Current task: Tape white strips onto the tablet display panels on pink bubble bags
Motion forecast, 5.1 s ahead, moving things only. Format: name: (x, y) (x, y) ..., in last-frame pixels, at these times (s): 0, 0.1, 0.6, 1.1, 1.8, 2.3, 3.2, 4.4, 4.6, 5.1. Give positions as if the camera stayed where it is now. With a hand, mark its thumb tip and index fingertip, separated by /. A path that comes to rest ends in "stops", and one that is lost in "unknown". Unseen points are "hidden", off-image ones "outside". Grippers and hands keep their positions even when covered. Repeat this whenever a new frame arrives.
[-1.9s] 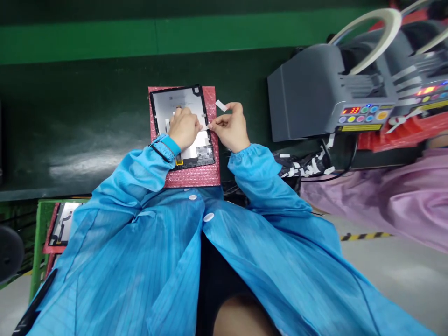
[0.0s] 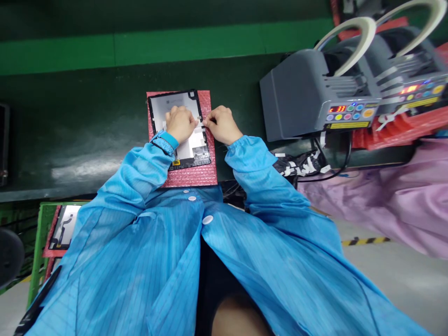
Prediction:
tablet display panel: (180, 130) (180, 129) (180, 130) (179, 130) (181, 143) (178, 138) (188, 131) (188, 131) (188, 131) hidden
pink bubble bag: (192, 175) (192, 175) (192, 175) (185, 175) (180, 182) (179, 180) (188, 169) (188, 169) (188, 169) hidden
tablet display panel: hidden hidden (344, 3) (344, 3) (344, 3) (344, 3) (344, 3) outside outside (189, 102)
pink bubble bag: hidden hidden (310, 20) (310, 20) (310, 20) (310, 20) (310, 20) (250, 19) (241, 19) (179, 160)
left hand: (197, 122)/(192, 128) (197, 122)/(192, 128) (198, 125)/(191, 125) (153, 128)/(149, 133) (152, 133)/(144, 133) (145, 133)/(147, 134) (167, 93)/(165, 92) unknown
right hand: (201, 121)/(203, 125) (201, 122)/(202, 126) (208, 129)/(199, 127) (205, 126)/(204, 130) (211, 133)/(210, 136) (204, 123)/(200, 124) (223, 88)/(218, 87) (312, 130)/(313, 128) (309, 66)/(302, 65) (212, 104)/(220, 111)

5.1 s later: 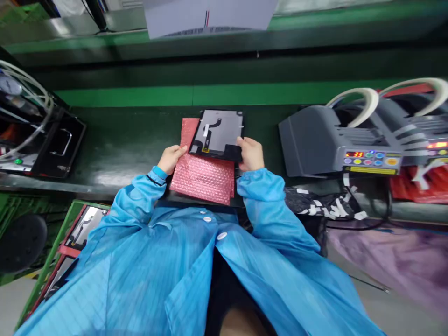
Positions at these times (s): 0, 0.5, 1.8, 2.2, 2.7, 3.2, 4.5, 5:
tablet display panel: (218, 134) (219, 146) (207, 151) stops
pink bubble bag: (202, 177) (197, 185) (202, 188) (203, 186) stops
white tape strip: hidden hidden hidden hidden (352, 178) (241, 144) (209, 135) (209, 135)
left hand: (186, 147)/(181, 154) (186, 151)/(181, 157) (178, 151)/(178, 155) (180, 152)/(179, 156) (187, 137)/(186, 138) (201, 148)/(205, 144) (204, 151)/(207, 140) (211, 147)/(210, 139)
right hand: (235, 137)/(243, 144) (239, 152)/(240, 156) (233, 155)/(232, 157) (236, 151)/(231, 151) (363, 181)/(341, 188) (249, 147)/(249, 153) (251, 147)/(253, 152) (363, 176)/(351, 184)

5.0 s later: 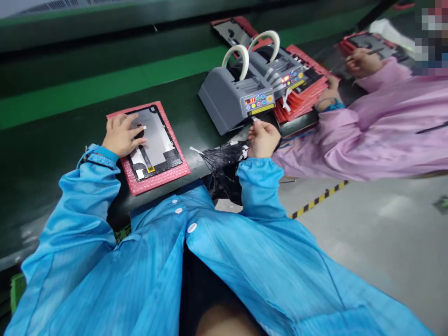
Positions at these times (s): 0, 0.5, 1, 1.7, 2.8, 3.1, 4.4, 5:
white tape strip: (255, 119) (274, 115) (242, 110) (181, 113) (176, 121) (172, 127) (169, 135) (169, 134)
white tape strip: hidden (255, 120) (218, 128) (170, 134) (172, 138) stops
left hand: (148, 140)/(147, 132) (161, 133)/(159, 126) (187, 135)/(183, 130) (170, 133)/(164, 140) (167, 138)/(163, 141) (161, 126)/(159, 131) (163, 133)/(162, 137) (161, 136)/(159, 133)
right hand: (259, 118)/(255, 126) (269, 115)/(270, 121) (222, 129)/(239, 115) (168, 133)/(181, 119) (167, 138)/(178, 126) (168, 126)/(178, 129) (171, 135)/(172, 136) (178, 132)/(171, 133)

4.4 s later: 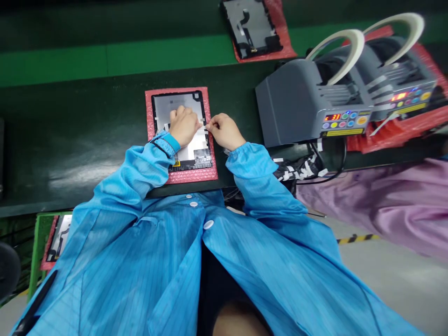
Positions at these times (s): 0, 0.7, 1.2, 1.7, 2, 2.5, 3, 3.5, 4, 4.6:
tablet display panel: (251, 28) (251, 28) (220, 14) outside (171, 99) (175, 134) (180, 133) stops
pink bubble bag: (280, 26) (280, 26) outside (210, 42) (203, 88) (198, 122) (181, 175) (185, 176) stops
white tape strip: hidden hidden hidden hidden hidden hidden hidden hidden (324, 144) (180, 114)
left hand: (198, 124)/(195, 127) (196, 126)/(195, 123) (135, 80)/(135, 87) (141, 72)/(142, 73) (154, 86)/(161, 90) (151, 117)/(149, 131) (150, 131)/(155, 133) (157, 163)/(146, 139) (149, 148)/(146, 138) (174, 136)/(178, 124)
right hand: (206, 127)/(207, 130) (216, 127)/(207, 126) (240, 35)/(251, 41) (221, 9)/(228, 9) (205, 94)/(214, 98) (192, 127)/(200, 135) (199, 133)/(202, 136) (236, 138)/(234, 144) (327, 141)/(320, 152) (186, 113)/(188, 118)

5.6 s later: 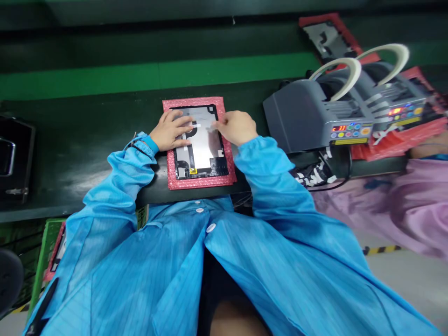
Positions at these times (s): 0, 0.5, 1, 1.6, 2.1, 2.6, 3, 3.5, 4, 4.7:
white tape strip: hidden (335, 146) (369, 151) (346, 134) (262, 116) (237, 120) (234, 122) (234, 123) (223, 133) (218, 135)
white tape strip: hidden hidden (334, 148) (297, 143) (232, 137) (220, 139) stops
left hand: (192, 142)/(194, 129) (196, 134)/(194, 126) (212, 134)/(210, 125) (252, 144)/(246, 134) (230, 134)/(219, 138) (215, 137)/(211, 141) (214, 138)/(210, 142) (211, 139)/(208, 137) (216, 129)/(214, 132) (214, 132)/(209, 136)
right hand: (212, 125)/(224, 130) (337, 146)/(331, 155) (361, 149)/(353, 159) (305, 146)/(329, 141) (239, 135)/(257, 124) (219, 136)/(233, 125) (218, 138)/(229, 126) (218, 139)/(231, 128) (225, 128)/(227, 138) (220, 136)/(223, 139)

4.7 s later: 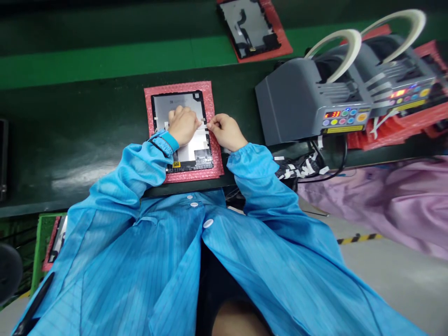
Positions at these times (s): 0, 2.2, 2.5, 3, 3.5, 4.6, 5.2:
tablet display panel: (250, 26) (185, 81) (182, 128) stops
pink bubble bag: (279, 28) (215, 66) (207, 127) (210, 142) (207, 150) stops
white tape strip: hidden hidden hidden hidden (323, 138) (178, 112) (176, 113)
left hand: (199, 122)/(195, 127) (148, 66)/(158, 86) (152, 121)/(147, 133) (149, 123)/(146, 134) (167, 112)/(161, 115) (175, 134)/(180, 119) (176, 124)/(179, 105)
right hand: (206, 127)/(209, 130) (206, 91)/(212, 96) (198, 141)/(207, 142) (227, 150)/(233, 153) (325, 136)/(313, 149) (181, 110)/(185, 113) (314, 137)/(295, 153)

